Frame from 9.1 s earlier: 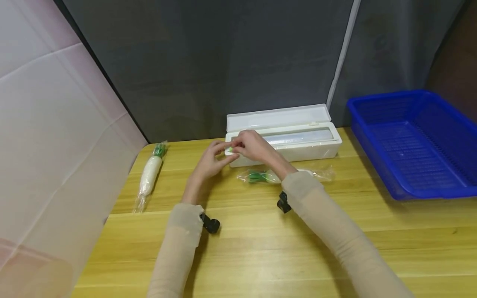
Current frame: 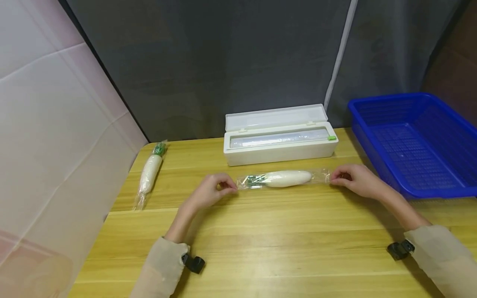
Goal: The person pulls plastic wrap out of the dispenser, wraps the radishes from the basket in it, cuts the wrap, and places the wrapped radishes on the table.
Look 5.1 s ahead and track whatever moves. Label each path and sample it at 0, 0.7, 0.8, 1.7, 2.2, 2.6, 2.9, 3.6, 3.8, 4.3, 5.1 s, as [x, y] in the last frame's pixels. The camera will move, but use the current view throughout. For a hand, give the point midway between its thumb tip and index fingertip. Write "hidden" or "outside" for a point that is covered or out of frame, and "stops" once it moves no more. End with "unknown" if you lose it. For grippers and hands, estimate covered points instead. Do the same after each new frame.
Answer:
white radish in plastic wrap: [281, 179] [281, 179] [282, 178] [281, 178] [280, 178] [279, 180] [276, 175] [275, 150] [273, 148] [266, 147] [233, 142]
left hand: [226, 190] [229, 185] [229, 184] [238, 174] [247, 178] [249, 180] [246, 169] [255, 154] [260, 154] [257, 148] [226, 143]
right hand: [320, 181] [317, 180] [316, 180] [307, 166] [282, 175] [276, 180] [275, 177] [273, 159] [271, 157] [265, 158] [275, 157]

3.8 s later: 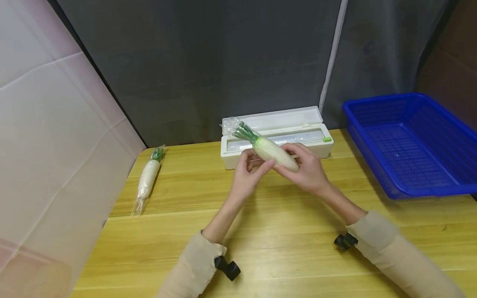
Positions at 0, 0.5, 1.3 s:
white radish in plastic wrap: [269, 150] [262, 149] [230, 145]
left hand: [256, 156] [252, 151] [222, 146]

